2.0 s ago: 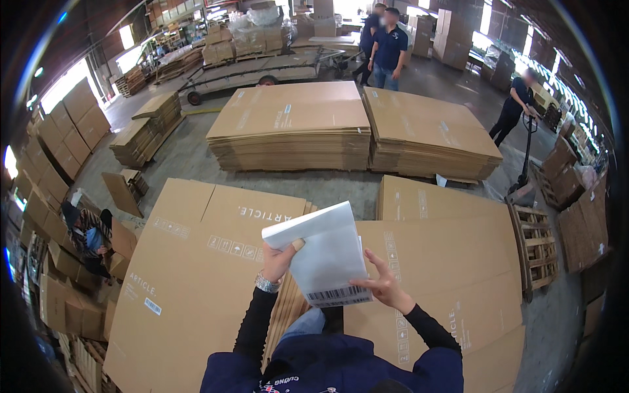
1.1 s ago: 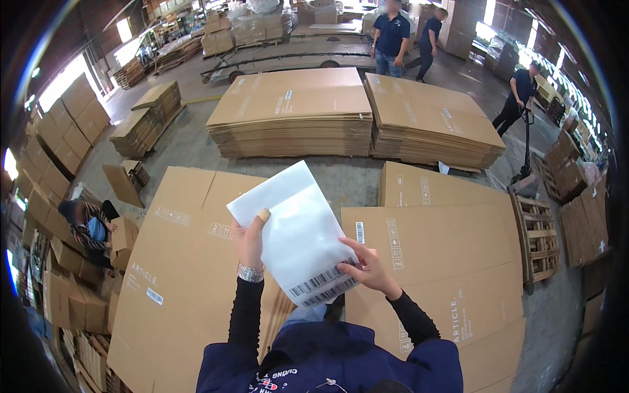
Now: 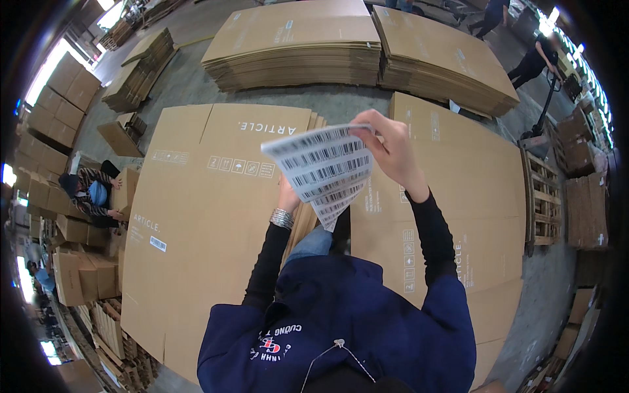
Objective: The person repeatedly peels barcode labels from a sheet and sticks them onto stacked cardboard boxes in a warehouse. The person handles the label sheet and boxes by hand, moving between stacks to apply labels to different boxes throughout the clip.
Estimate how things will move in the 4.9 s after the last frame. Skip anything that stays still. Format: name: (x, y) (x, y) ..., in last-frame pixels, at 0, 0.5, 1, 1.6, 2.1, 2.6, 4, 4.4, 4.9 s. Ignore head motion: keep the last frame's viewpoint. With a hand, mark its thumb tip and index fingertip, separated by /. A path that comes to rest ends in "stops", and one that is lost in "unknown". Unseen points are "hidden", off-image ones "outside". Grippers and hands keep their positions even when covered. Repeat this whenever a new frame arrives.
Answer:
folded white barcode label sheets: (324, 172) (325, 158) (313, 169) (305, 149) (309, 152) (311, 160) (276, 188) (294, 199) (307, 234)
left hand: (301, 170)/(293, 156) (315, 181)/(310, 173) (266, 154)/(291, 144) (270, 141)/(278, 130) (268, 130)/(283, 128) (290, 161)/(300, 157) (216, 167)/(206, 150) (248, 164)/(247, 149) (283, 228)/(277, 213)
right hand: (354, 132)/(358, 128) (367, 97)/(367, 95) (370, 187)/(360, 183) (354, 168)/(347, 145) (361, 159)/(339, 118) (330, 126)/(337, 122) (330, 236)/(327, 218) (326, 242)/(318, 215) (345, 227)/(333, 218)

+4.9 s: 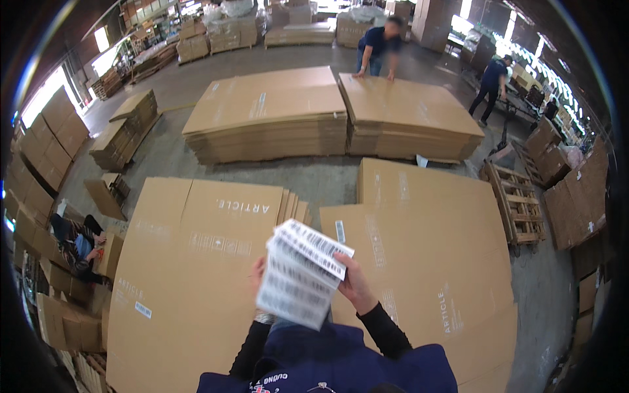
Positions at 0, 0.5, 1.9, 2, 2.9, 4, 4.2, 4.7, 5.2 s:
folded white barcode label sheets: (300, 272) (325, 267) (394, 336) (388, 336) (394, 339) (358, 354) (356, 353) (360, 358) (372, 343)
left hand: (275, 272)/(268, 259) (326, 294)/(316, 283) (383, 357)/(378, 351) (381, 360)/(373, 357) (380, 348)/(374, 330) (357, 350)/(377, 339) (354, 350)/(373, 338) (358, 349)/(370, 336) (358, 335)/(350, 321)
right hand: (335, 255)/(323, 250) (331, 292)/(318, 285) (421, 339)/(423, 320) (431, 341)/(439, 316) (431, 317)/(436, 298) (390, 343)/(390, 342) (390, 350)/(391, 350) (384, 382)/(379, 372) (391, 332)/(391, 317)

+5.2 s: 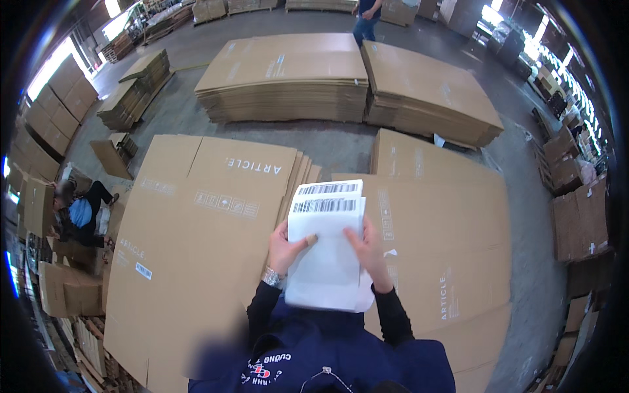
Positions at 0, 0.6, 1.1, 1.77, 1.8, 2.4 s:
folded white barcode label sheets: (326, 246) (335, 232) (337, 266) (349, 235) (350, 230) (407, 205)
single barcode label: hidden (336, 210) (393, 214) (454, 217) (453, 211) (396, 199)
left hand: (311, 234)/(304, 219) (322, 241)/(325, 229) (330, 263)/(334, 257) (342, 228)/(343, 224) (346, 222)/(347, 219) (398, 206)/(397, 206)
right hand: (346, 229)/(348, 214) (361, 226)/(376, 204) (328, 251)/(328, 241) (464, 226)/(457, 222) (452, 220)/(447, 217) (401, 207)/(413, 208)

